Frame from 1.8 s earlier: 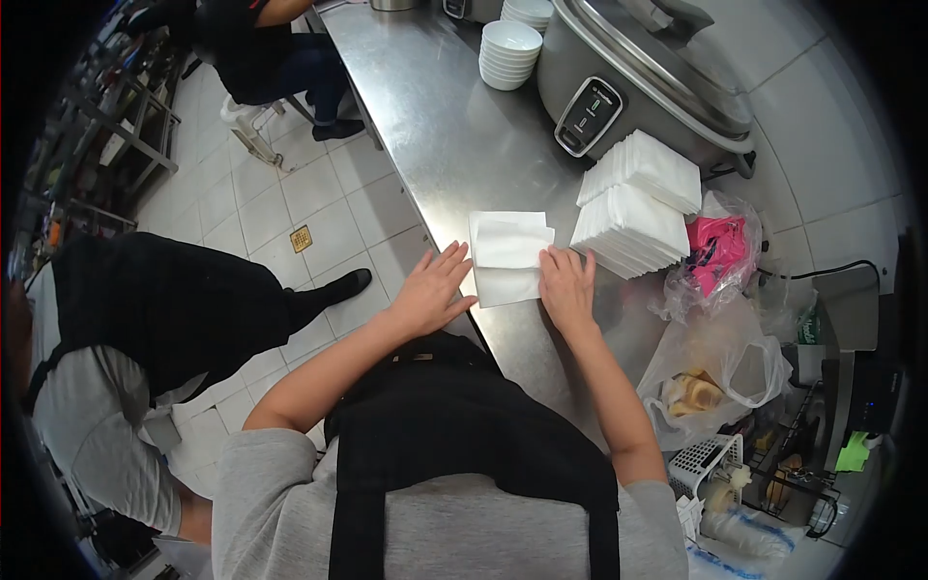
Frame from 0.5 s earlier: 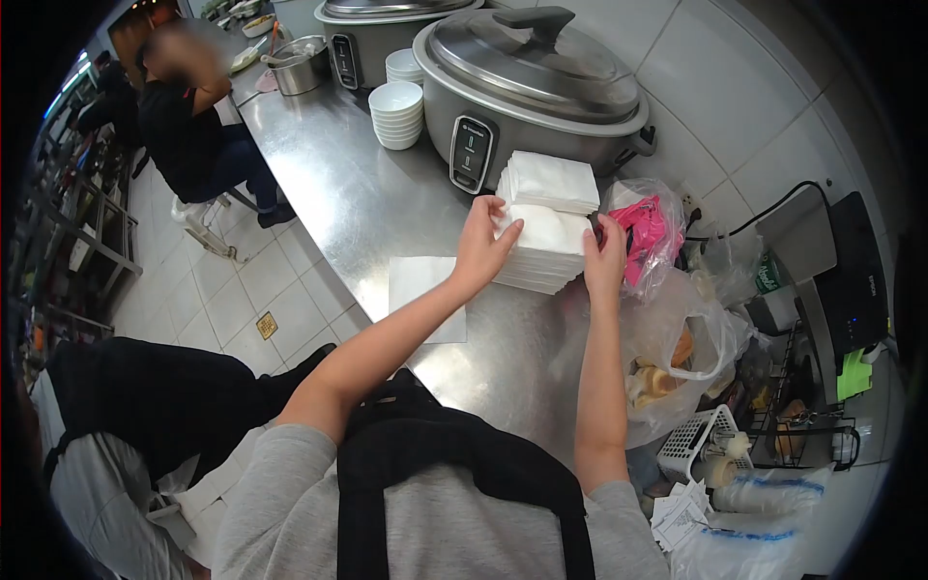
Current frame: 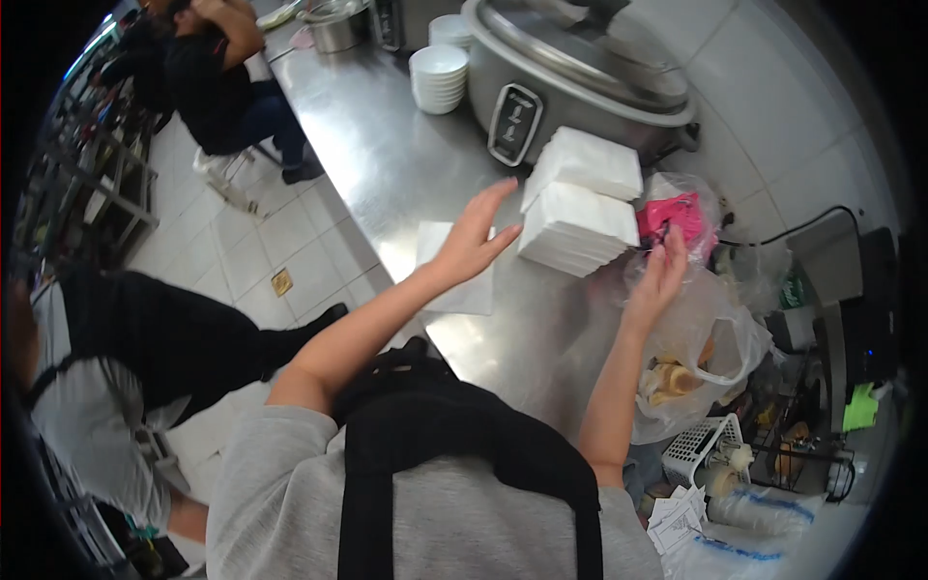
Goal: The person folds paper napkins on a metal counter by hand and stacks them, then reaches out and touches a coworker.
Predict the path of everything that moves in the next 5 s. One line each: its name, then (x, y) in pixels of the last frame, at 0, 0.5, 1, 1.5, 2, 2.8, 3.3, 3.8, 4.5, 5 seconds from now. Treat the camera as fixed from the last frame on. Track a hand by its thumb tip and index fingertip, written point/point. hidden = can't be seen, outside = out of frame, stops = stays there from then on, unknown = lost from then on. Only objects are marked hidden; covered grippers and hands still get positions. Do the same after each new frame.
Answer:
folded white paper napkin: (458, 281) (441, 271) (439, 271) (443, 268) (470, 273) (439, 270) (384, 289) (598, 189) (582, 206) (591, 211)
left hand: (513, 217)/(500, 168) (437, 305)/(435, 291) (421, 272)/(411, 240) (419, 270)/(410, 234) (462, 278)/(459, 242) (418, 311)/(406, 257) (381, 287)/(387, 293) (456, 267)/(469, 268) (469, 283)/(480, 274) (416, 306)/(424, 291)
right hand: (659, 242)/(671, 224) (467, 314)/(464, 278) (474, 262)/(486, 267) (474, 259)/(489, 262) (475, 258)/(488, 257) (439, 300)/(442, 257) (410, 309)/(396, 275) (641, 219)/(630, 178) (569, 235)/(595, 185) (496, 250)/(533, 202)

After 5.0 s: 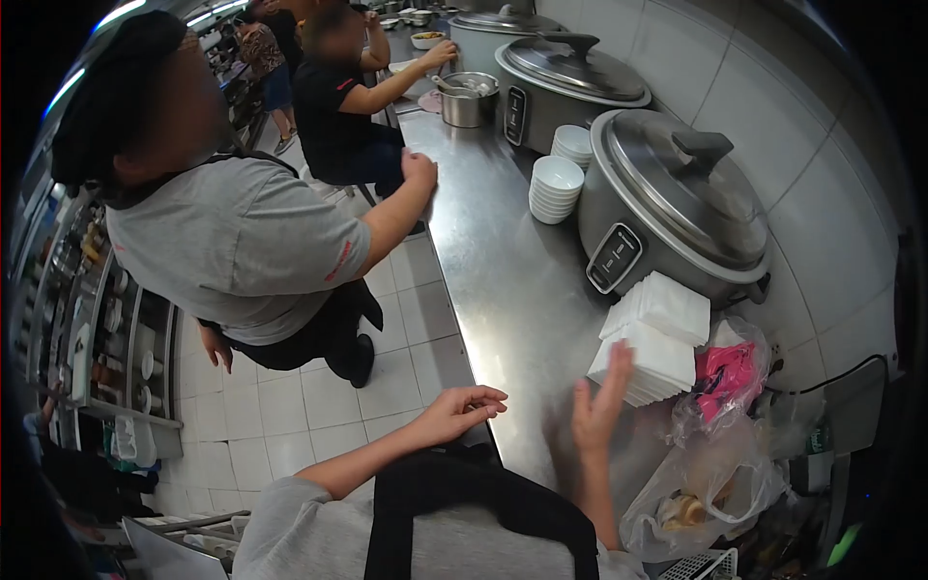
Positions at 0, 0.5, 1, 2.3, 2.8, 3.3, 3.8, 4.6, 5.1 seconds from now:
pink plastic napkin package: (728, 376) (728, 376) (728, 376) (728, 376) (728, 376) (728, 377) (728, 375) (729, 375) (749, 382)
left hand: (495, 405)/(505, 393) (483, 413)/(494, 404) (502, 419)/(511, 411) (548, 420)/(555, 421) (515, 400)/(526, 393) (518, 405)/(519, 396) (519, 404)/(519, 395) (433, 386)/(436, 382) (470, 387)/(478, 381)

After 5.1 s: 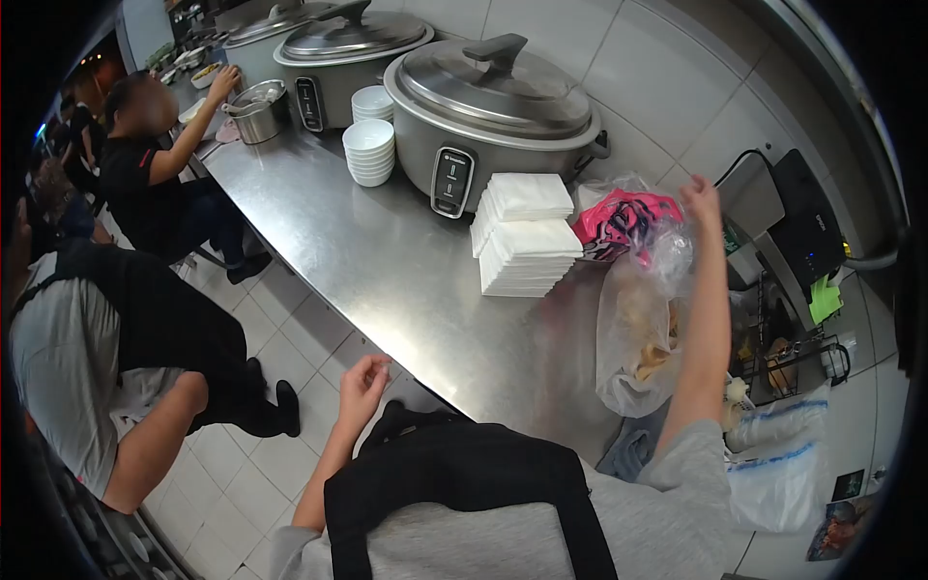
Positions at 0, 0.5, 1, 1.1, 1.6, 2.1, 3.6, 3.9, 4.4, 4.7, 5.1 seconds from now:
pink plastic napkin package: (632, 225) (614, 232) (614, 232) (615, 231) (625, 227) (632, 262) (715, 233) (703, 227) (689, 222) (655, 219) (650, 240)
thick stack of unfolded white napkins: hidden hidden hidden hidden hidden hidden (656, 178) (676, 181) (688, 188) (782, 243) (783, 304)
left hand: (388, 363)/(390, 354) (484, 259)/(482, 260) (584, 311)/(585, 271) (606, 292)/(597, 252) (657, 287)/(654, 287) (682, 317)/(669, 321) (646, 231)/(630, 161) (646, 209)/(637, 142) (637, 215)/(643, 176) (597, 194)/(592, 188) (621, 196)/(609, 174)
right hand: (680, 184)/(687, 175) (515, 273)/(528, 240) (610, 299)/(605, 291) (618, 283)/(615, 271) (634, 212)/(631, 198) (580, 229)/(580, 220) (732, 306)/(731, 304) (727, 309)/(730, 303) (704, 272)/(707, 252) (806, 264)/(821, 262) (807, 330)/(822, 327)

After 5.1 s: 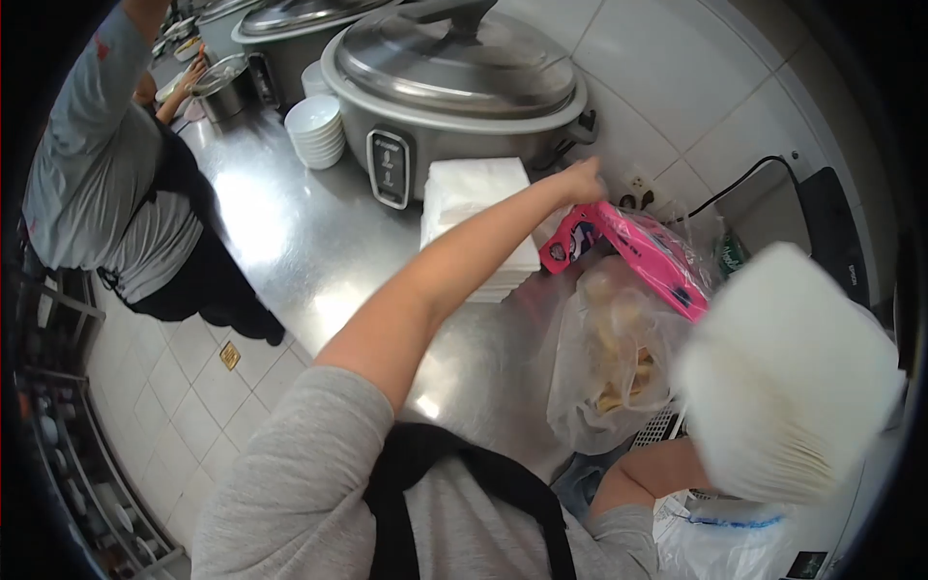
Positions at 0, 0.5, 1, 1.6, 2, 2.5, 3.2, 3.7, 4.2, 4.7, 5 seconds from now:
pink plastic napkin package: (635, 249) (618, 272) stops
thick stack of unfolded white napkins: (786, 374) (454, 339) (347, 372) (336, 313) (342, 286) (342, 286) (342, 286) (342, 286) (353, 314) (350, 330) (357, 338)
stack of folded white napkins: (490, 264) (490, 264) (490, 264) (490, 264) (490, 264) (491, 259) (518, 255) stops
stack of folded white napkins: (474, 191) (474, 191) (474, 191) (474, 191) (474, 191) (486, 190) (504, 193) stops
left hand: (604, 193)/(594, 164) (391, 282)/(462, 292) (281, 342)/(339, 331) (287, 295)/(329, 290) (294, 274)/(300, 267) (430, 201)/(444, 208) (408, 281)/(382, 222) (338, 290)/(328, 254) (326, 320)/(310, 287) (283, 318)/(322, 312) (332, 344)/(322, 321)
right hand: (805, 432)/(825, 431) (497, 299)/(506, 251) (311, 398)/(312, 334) (424, 336)/(421, 319) (462, 326)/(462, 314) (506, 287)/(527, 282) (547, 320)/(563, 311) (341, 280)/(351, 242) (395, 282)/(384, 283) (350, 311)/(358, 286) (361, 375)/(356, 352)

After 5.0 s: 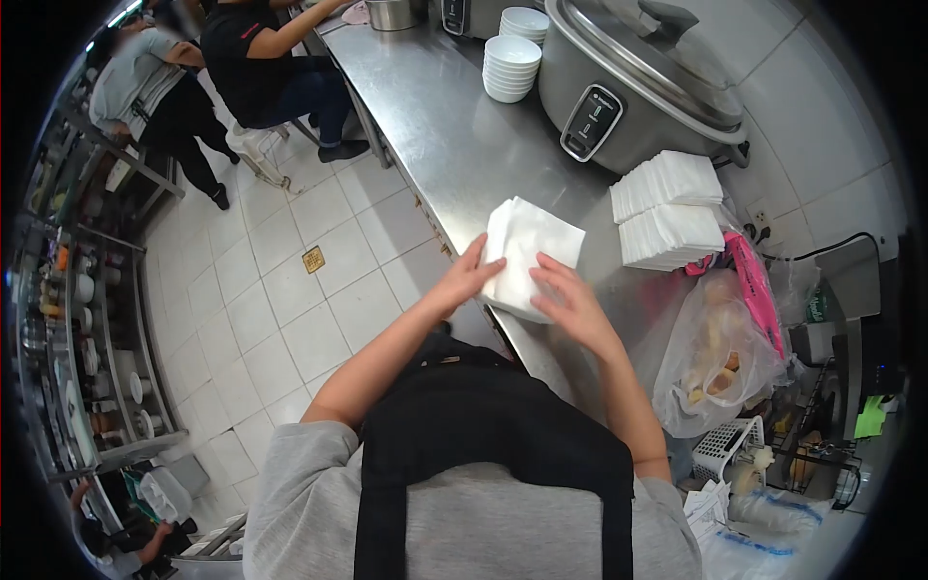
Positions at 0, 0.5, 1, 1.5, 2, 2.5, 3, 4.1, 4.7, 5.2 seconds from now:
thick stack of unfolded white napkins: (532, 257) (537, 271) (540, 269) (535, 266) (540, 250) (522, 267) (534, 269) (541, 274) (548, 254) (548, 254)
left hand: (505, 254)/(485, 234) (509, 312)/(511, 297) (514, 302)/(521, 277) (468, 254)/(477, 255) (485, 302)/(495, 301) (504, 278)/(509, 247) (503, 324)/(520, 293) (512, 291)/(523, 273) (511, 291)/(515, 279) (503, 286)/(519, 266)
right hand: (537, 290)/(532, 268) (574, 320)/(571, 304) (579, 304)/(578, 297) (563, 284)/(569, 262) (549, 294)/(530, 270) (542, 327)/(535, 303) (564, 317)/(561, 308) (589, 301)/(586, 295) (574, 311)/(574, 307) (579, 304)/(575, 298)

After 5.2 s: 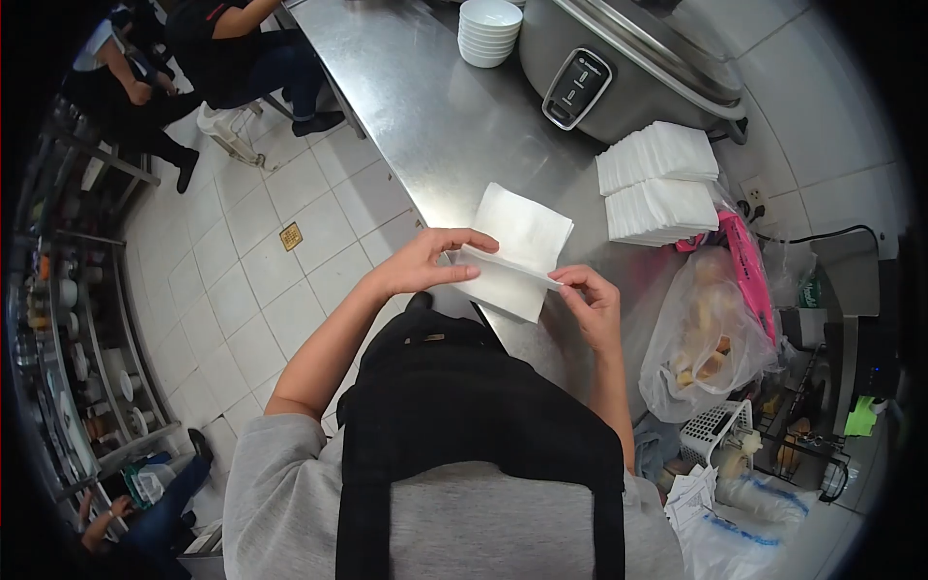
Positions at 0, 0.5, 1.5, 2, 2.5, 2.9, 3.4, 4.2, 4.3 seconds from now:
thick stack of unfolded white napkins: (518, 244) (518, 244) (518, 244) (518, 244) (518, 244) (518, 244) (518, 244) (498, 219) (497, 220)
folded white paper napkin: (509, 267) (515, 274) (506, 285) (516, 250) (516, 245) (528, 250) (494, 225) (568, 288) (566, 287)
left hand: (477, 270)/(495, 247) (468, 259)/(487, 246) (480, 289)/(501, 260) (486, 247)/(482, 223) (485, 234)/(479, 195) (538, 262)/(553, 225) (501, 236)/(509, 181) (468, 256)/(472, 243) (469, 246)/(467, 238)
right hand: (561, 286)/(557, 280) (565, 292)/(561, 288) (544, 294)/(536, 278) (551, 249)/(551, 255) (553, 236)/(561, 251) (553, 236)/(558, 246) (490, 244)/(517, 195) (589, 318)/(590, 289) (578, 306)/(580, 275)

